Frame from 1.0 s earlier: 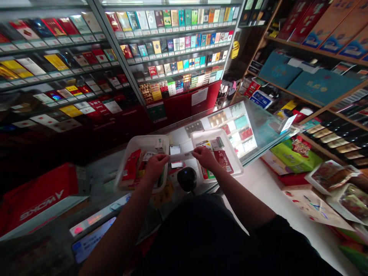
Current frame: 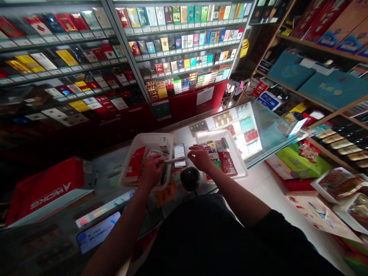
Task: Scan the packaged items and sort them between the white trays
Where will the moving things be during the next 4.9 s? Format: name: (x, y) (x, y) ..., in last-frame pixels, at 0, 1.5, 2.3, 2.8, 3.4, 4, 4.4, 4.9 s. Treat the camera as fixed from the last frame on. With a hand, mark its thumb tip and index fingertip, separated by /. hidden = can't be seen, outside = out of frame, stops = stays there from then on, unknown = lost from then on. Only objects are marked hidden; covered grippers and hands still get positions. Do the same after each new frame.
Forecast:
slim white packet: (175, 159) (155, 154) stops
green and white snack pouch: (216, 163) (216, 163) (216, 166) (216, 166) (214, 152) (210, 147) (199, 152) (193, 156)
left hand: (164, 162)/(165, 162) (170, 170)/(169, 170) (209, 163)/(210, 158) (210, 173)/(211, 169) (207, 157)/(206, 152) (199, 155)/(200, 157) (187, 154)/(188, 156) (180, 161)/(184, 162)
right hand: (189, 155)/(187, 157) (180, 148)/(179, 149) (220, 155)/(218, 154) (216, 161)/(215, 162) (216, 151)/(219, 152) (217, 144)/(217, 144) (210, 145)/(210, 146) (206, 148)/(204, 150)

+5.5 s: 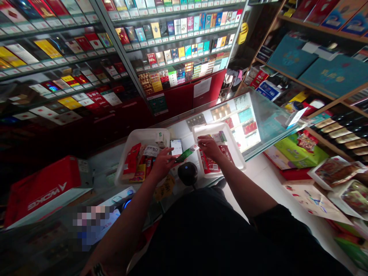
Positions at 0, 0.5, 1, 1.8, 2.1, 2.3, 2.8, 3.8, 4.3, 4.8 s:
green and white snack pouch: (187, 153) (187, 154) (177, 151) (149, 168) (155, 167) stops
thin red snack stick: (204, 163) (204, 163) (204, 163) (204, 163) (204, 163) (204, 163) (204, 163) (204, 163) (207, 157) (215, 151)
left hand: (174, 159)/(177, 161) (175, 160)/(179, 160) (164, 159)/(166, 159) (138, 178)/(140, 179) (137, 177)/(138, 177) (141, 175)/(139, 176) (166, 171)/(162, 167) (218, 171)/(217, 170) (220, 172)/(219, 168) (204, 157)/(204, 157)
right hand: (198, 144)/(197, 148) (200, 144)/(198, 147) (189, 140)/(187, 142) (156, 150)/(157, 150) (154, 150)/(157, 151) (159, 146)/(162, 148) (205, 135)/(203, 138) (204, 149)/(202, 150) (204, 152)/(204, 152) (220, 140)/(219, 141)

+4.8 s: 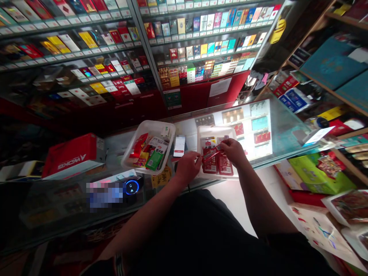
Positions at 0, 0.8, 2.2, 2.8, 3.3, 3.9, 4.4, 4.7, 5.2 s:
thin red snack stick: (210, 154) (183, 150) (167, 153) (150, 152) (148, 157) (152, 154) stops
left hand: (200, 157)/(201, 158) (171, 149)/(172, 150) (154, 158)/(156, 158) (139, 163)/(141, 163) (138, 165)/(139, 165) (157, 159)/(157, 159) (189, 158)/(189, 156) (208, 165)/(210, 161) (213, 172)/(213, 171)
right hand: (221, 144)/(220, 145) (198, 147)/(198, 149) (182, 146)/(180, 148) (160, 140)/(160, 142) (151, 142)/(151, 143) (165, 138)/(166, 139) (199, 137)/(198, 138) (212, 141)/(210, 141) (216, 147)/(215, 147)

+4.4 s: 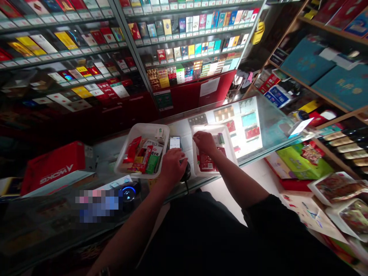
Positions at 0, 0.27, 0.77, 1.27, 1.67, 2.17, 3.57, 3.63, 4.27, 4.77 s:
dark red snack pouch: (206, 162) (206, 162) (206, 155) (205, 155) (209, 152) (212, 143) (185, 149) (184, 149) (156, 149) (142, 158)
left hand: (186, 158)/(186, 157) (205, 163)/(206, 159) (210, 170)/(210, 169) (213, 173)/(211, 171) (208, 161)/(209, 159) (203, 148)/(202, 148) (172, 152)/(173, 153) (171, 153)/(172, 153) (143, 159)/(143, 159) (129, 168)/(132, 170)
right hand: (194, 137)/(193, 137) (206, 140)/(205, 140) (211, 145)/(210, 145) (204, 150)/(205, 146) (210, 145)/(210, 147) (218, 136)/(218, 139) (197, 146)/(194, 145) (196, 145)/(193, 145) (169, 142)/(170, 144) (150, 144)/(154, 146)

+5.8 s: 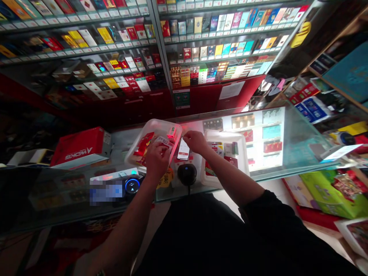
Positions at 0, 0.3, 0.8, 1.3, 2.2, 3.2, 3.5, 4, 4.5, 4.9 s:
small green gum pack: hidden hidden hidden hidden (219, 162) (197, 151) (192, 150) (188, 152) (188, 153) (185, 152)
left hand: (168, 149)/(169, 150) (189, 149)/(189, 149) (212, 159)/(213, 158) (213, 172)/(217, 168) (213, 164)/(216, 161) (192, 156)/(192, 152) (186, 155)/(186, 150) (179, 159)/(182, 153) (180, 160)/(182, 154) (178, 160)/(180, 152)
right hand: (185, 137)/(184, 139) (206, 139)/(204, 140) (219, 156)/(219, 157) (215, 170)/(213, 168) (226, 167)/(226, 163) (203, 154)/(206, 149) (200, 151)/(200, 150) (199, 155)/(196, 151) (199, 157)/(196, 153) (196, 157)/(193, 152)

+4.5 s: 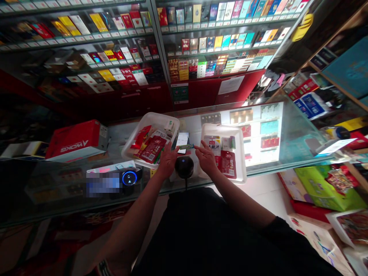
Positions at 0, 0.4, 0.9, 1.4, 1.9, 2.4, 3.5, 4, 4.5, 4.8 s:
small green gum pack: (185, 146) (182, 145) (167, 136) (160, 135) (163, 135) (166, 135) (166, 135) (166, 135) (166, 135) hidden
white and red snack pouch with black lettering: (213, 146) (213, 146) (213, 146) (213, 146) (213, 146) (213, 146) (214, 147) (221, 143) (216, 139) (204, 136)
left hand: (177, 153)/(179, 147) (174, 153)/(176, 145) (155, 138)/(159, 132) (150, 132)/(155, 128) (166, 132)/(167, 129) (190, 140)/(188, 133) (210, 159)/(212, 149) (212, 149)/(213, 146) (210, 142)/(208, 146) (194, 139)/(193, 142)
right hand: (196, 150)/(193, 146) (193, 149)/(190, 144) (172, 143)/(171, 137) (164, 140)/(164, 134) (178, 139)/(178, 132) (211, 141)/(211, 137) (216, 152)/(215, 150) (226, 145)/(225, 145) (220, 144)/(220, 149) (211, 142)/(207, 141)

